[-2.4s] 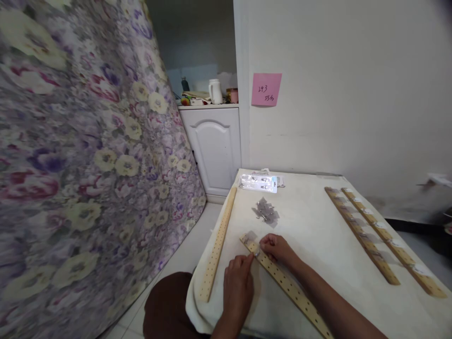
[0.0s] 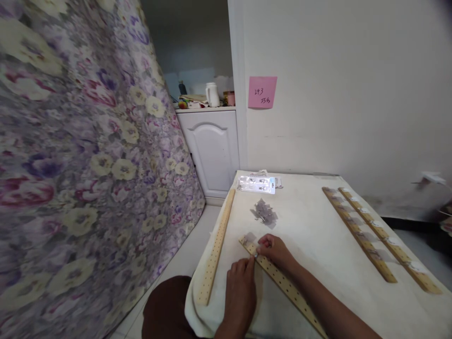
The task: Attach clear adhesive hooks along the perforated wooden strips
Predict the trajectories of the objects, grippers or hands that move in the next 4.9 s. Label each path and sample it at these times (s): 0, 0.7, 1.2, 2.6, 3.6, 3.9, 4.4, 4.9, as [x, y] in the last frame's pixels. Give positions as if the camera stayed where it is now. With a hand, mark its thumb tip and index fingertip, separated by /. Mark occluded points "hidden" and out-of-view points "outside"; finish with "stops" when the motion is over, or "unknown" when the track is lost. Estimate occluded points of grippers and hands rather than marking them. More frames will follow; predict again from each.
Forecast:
perforated wooden strip: [279, 280] [279, 280] [279, 280] [265, 261] stops
clear adhesive hook: [255, 250] [255, 250] [246, 226] stops
clear adhesive hook: hidden hidden hidden hidden [268, 222] [272, 242] [259, 254] [259, 260]
left hand: [247, 277]/[255, 258] [247, 277]/[256, 259] [246, 279]/[255, 258] [247, 272]/[250, 258] [247, 272]/[250, 261] [251, 270]/[254, 263] [261, 258]/[260, 250] [256, 261]/[254, 252]
right hand: [259, 251]/[260, 245] [259, 250]/[259, 244] [268, 248]/[266, 243] [273, 275]/[274, 270] [273, 228]/[271, 231] [275, 237]/[276, 242] [263, 255]/[264, 258] [266, 264]/[267, 259]

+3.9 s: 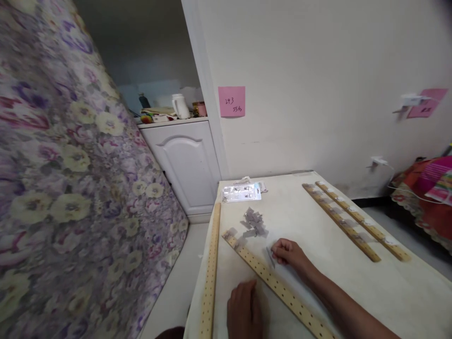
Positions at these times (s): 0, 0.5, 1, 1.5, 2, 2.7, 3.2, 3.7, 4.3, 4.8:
clear adhesive hook: [270, 255] [261, 274] [261, 281] [255, 258] [252, 256] stops
left hand: [255, 295]/[257, 285] [263, 278]/[260, 268] [259, 283]/[254, 271] [249, 280]/[248, 268] [248, 284]/[249, 263] stops
right hand: [273, 249]/[275, 254] [266, 275]/[267, 277] [270, 283]/[269, 277] [260, 254]/[255, 254] [257, 250]/[251, 251] [255, 253]/[251, 251] stops

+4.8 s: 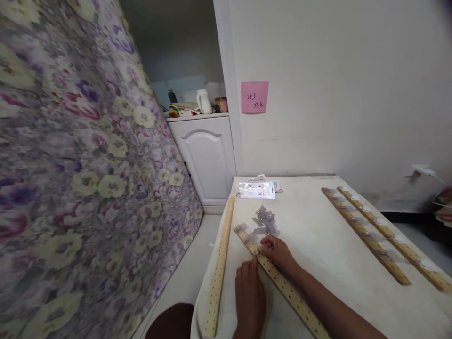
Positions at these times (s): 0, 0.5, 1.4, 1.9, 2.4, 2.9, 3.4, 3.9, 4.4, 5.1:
clear adhesive hook: hidden hidden [292, 230] [302, 229] [312, 231] [303, 238] [282, 269] [274, 266] stops
clear adhesive hook: hidden hidden [282, 234] [295, 226] [304, 243] stops
clear adhesive hook: hidden hidden [284, 240] [298, 230] [305, 252] stops
left hand: [255, 279]/[258, 260] [256, 275]/[261, 267] [258, 274]/[262, 268] [257, 275]/[262, 267] [258, 275]/[262, 267] [258, 274]/[262, 266] [263, 284]/[267, 276] [265, 287]/[268, 277] [263, 286]/[268, 270] [260, 292]/[268, 270]
right hand: [261, 249]/[262, 245] [277, 240]/[278, 240] [297, 231]/[295, 234] [312, 228]/[311, 230] [320, 229]/[318, 231] [312, 233]/[313, 239] [287, 263]/[288, 264] [279, 264]/[278, 259] stops

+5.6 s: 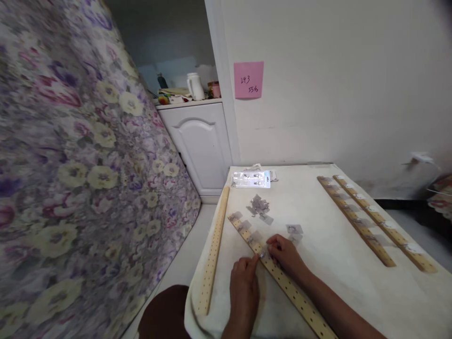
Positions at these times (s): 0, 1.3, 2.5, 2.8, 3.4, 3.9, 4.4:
right hand: [270, 248]/[269, 246] [268, 248]/[267, 247] [267, 249]/[266, 244] [289, 243]/[287, 244] [296, 237]/[297, 234] [297, 235]/[300, 228] [300, 229]/[299, 226]

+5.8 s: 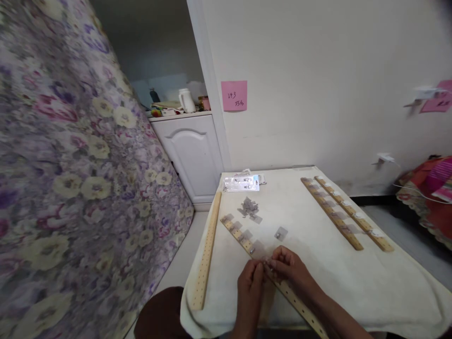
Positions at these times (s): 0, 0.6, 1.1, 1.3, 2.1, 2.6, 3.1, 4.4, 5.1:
left hand: [261, 263]/[267, 269] [270, 274]/[269, 288] [254, 273]/[260, 270] [256, 278]/[262, 268] [256, 285]/[263, 267] [256, 285]/[264, 268] [256, 285]/[265, 267] [256, 287]/[266, 268] [256, 283]/[260, 266]
right hand: [270, 261]/[276, 264] [274, 274]/[274, 272] [271, 254]/[273, 256] [271, 255]/[273, 257] [273, 257]/[274, 258] [274, 258]/[274, 257] [273, 257]/[271, 254] [272, 257]/[270, 252] [284, 234]/[285, 229]

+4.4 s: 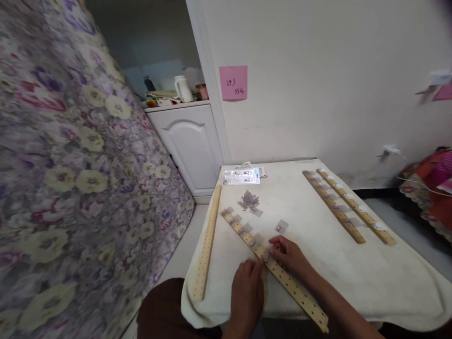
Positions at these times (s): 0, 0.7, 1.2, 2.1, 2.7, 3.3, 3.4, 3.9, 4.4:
clear adhesive hook: [281, 227] [282, 225] [288, 227] [287, 270] stops
left hand: [255, 280]/[265, 261] [255, 275]/[259, 259] [256, 271]/[258, 259] [272, 306]/[279, 281] [273, 305]/[282, 279] stops
right hand: [271, 251]/[270, 245] [284, 228]/[285, 222] [291, 230]/[288, 222] [292, 267]/[283, 259] stops

